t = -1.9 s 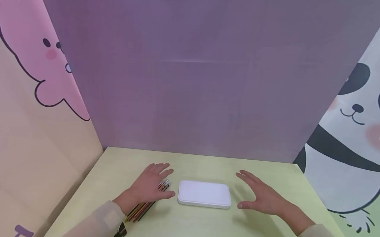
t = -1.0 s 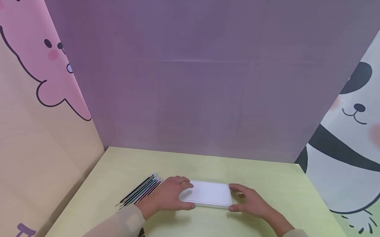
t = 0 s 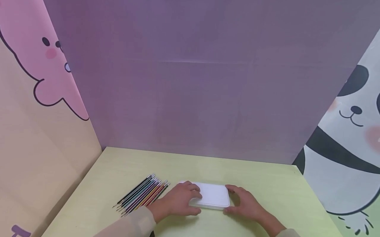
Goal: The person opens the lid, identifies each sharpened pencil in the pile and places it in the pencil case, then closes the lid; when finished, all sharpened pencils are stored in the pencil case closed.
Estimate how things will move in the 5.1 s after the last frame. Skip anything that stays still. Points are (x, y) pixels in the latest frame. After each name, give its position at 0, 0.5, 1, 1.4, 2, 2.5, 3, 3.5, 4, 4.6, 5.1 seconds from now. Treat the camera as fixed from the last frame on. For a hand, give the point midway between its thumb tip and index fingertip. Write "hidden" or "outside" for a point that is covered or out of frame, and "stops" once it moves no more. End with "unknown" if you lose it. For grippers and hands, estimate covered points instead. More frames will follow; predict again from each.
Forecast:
left hand: (207, 201) (210, 201) (211, 198) (211, 198) (210, 198) (210, 197) (192, 187) (192, 176) (192, 168) (191, 163) (190, 163)

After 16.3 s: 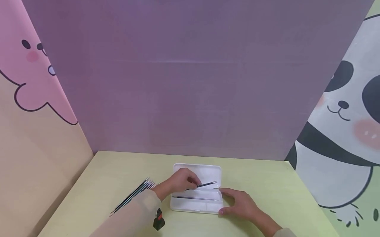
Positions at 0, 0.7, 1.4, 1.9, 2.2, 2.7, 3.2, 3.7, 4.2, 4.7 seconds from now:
dark green sharpened pencil: (197, 187) (196, 195) stops
left hand: (205, 184) (203, 193) (202, 194) (199, 190) (188, 184) (163, 179) (149, 181) (146, 185) stops

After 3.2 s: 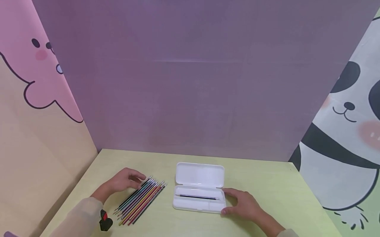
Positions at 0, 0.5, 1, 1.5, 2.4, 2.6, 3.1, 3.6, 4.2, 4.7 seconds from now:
dark patterned pencil: (132, 194) (132, 194) (132, 192) (133, 190) (138, 181) (146, 178) (177, 175) (199, 183) (200, 191) (200, 195)
left hand: (152, 180) (150, 184) (149, 184) (149, 183) (151, 176) (161, 173) (188, 173) (208, 181) (208, 189) (206, 191)

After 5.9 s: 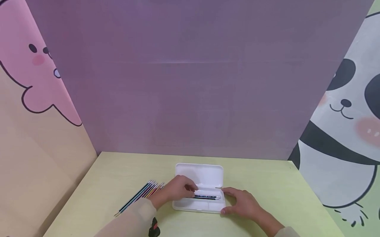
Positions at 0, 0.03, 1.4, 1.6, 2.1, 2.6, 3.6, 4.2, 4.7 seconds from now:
dark patterned pencil: (133, 198) (133, 198) (133, 198) (133, 198) (133, 198) (134, 195) (148, 180) (186, 179) (198, 186)
left hand: (202, 190) (202, 190) (152, 184) (151, 185) (150, 186) (151, 185) (163, 174) (198, 177) (209, 183)

